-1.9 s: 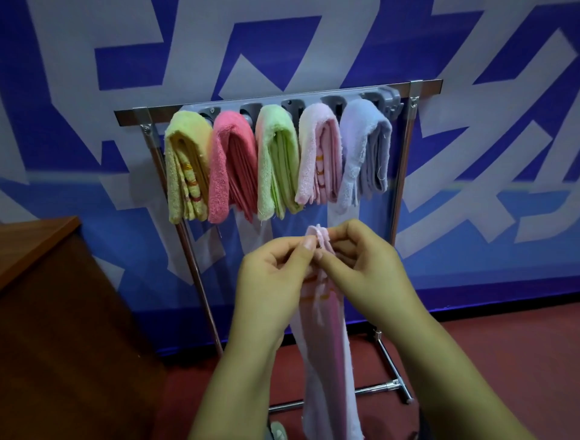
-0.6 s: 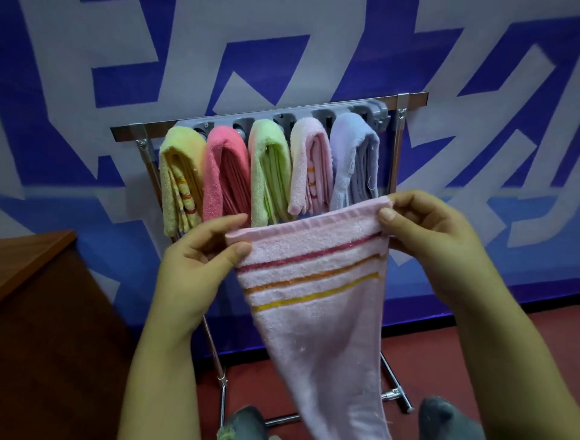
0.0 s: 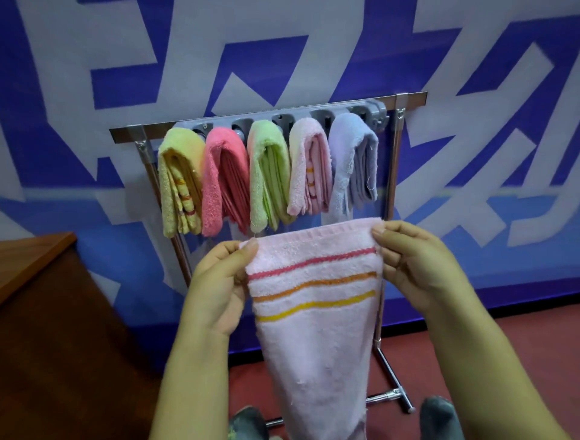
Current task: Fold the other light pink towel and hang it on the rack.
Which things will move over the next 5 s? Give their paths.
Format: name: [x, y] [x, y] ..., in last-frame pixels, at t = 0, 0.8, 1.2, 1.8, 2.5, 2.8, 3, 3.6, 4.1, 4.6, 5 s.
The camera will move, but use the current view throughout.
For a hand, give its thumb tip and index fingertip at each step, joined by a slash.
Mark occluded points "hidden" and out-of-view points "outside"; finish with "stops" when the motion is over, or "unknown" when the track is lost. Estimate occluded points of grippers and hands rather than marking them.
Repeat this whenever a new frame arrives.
light pink striped towel: [319, 327] [325, 346] [322, 341] [326, 328] [315, 333] [315, 322] [322, 321] [312, 303] [304, 312] [313, 339] [307, 351]
left hand: [257, 245]/[253, 249] [309, 245]/[311, 246] [302, 245]/[315, 237] [301, 248]/[287, 250] [326, 230]/[320, 220] [312, 205]/[309, 197] [308, 195]/[307, 188] [302, 166]/[302, 158] [289, 161]/[283, 153] [280, 215]/[279, 207] [277, 279]/[287, 269]
right hand: [369, 230]/[376, 231] [314, 251]/[312, 243] [312, 255]/[309, 237] [338, 236]/[329, 233] [327, 239]/[317, 225] [321, 301]/[315, 284] [329, 296]/[336, 275] [322, 311]/[329, 318] [331, 311]/[309, 299] [331, 315]/[319, 315] [316, 289]/[307, 269]

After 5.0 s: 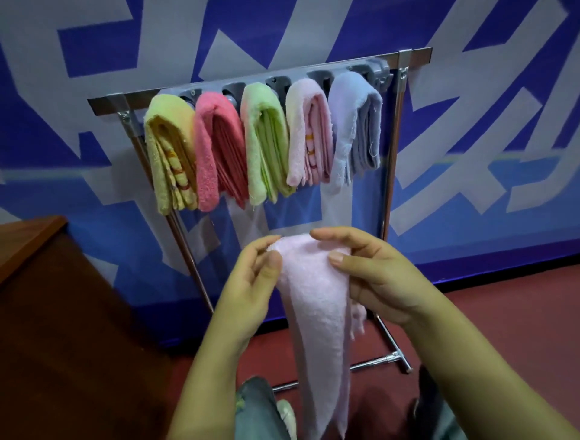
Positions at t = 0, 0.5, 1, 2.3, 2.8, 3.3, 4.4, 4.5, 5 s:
light pink striped towel: [317, 322] [319, 319] [316, 315] [321, 313] [328, 300] [321, 311] [348, 292] [353, 282] [446, 176]
left hand: [282, 251]/[291, 241] [294, 251]/[272, 211] [306, 258]/[291, 201] [316, 230]/[290, 181] [309, 247]/[292, 194] [299, 225]/[285, 193] [335, 197]/[331, 155] [341, 186]/[335, 145] [426, 132]/[406, 101]
right hand: [324, 259]/[314, 238] [327, 246]/[327, 235] [374, 213]/[330, 195] [347, 245]/[333, 193] [333, 242]/[326, 196] [329, 228]/[323, 188] [370, 211]/[352, 206] [377, 186]/[354, 190] [444, 30]/[412, 43]

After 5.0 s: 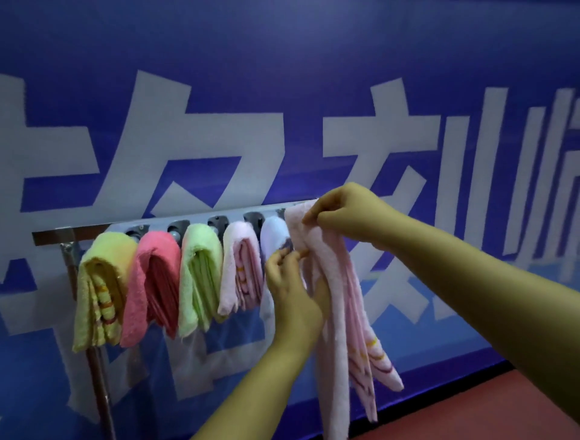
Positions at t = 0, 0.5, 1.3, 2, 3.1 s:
light pink striped towel: [339, 313] [333, 223] [309, 205] [325, 230] [317, 217]
left hand: [324, 274]/[307, 250] [362, 219]/[314, 201] [306, 212]/[294, 197] [312, 236]/[313, 212] [298, 225]/[303, 208]
right hand: [318, 214]/[298, 220] [319, 172]/[307, 176] [314, 162]/[297, 162] [351, 214]/[348, 213] [345, 187]/[339, 182]

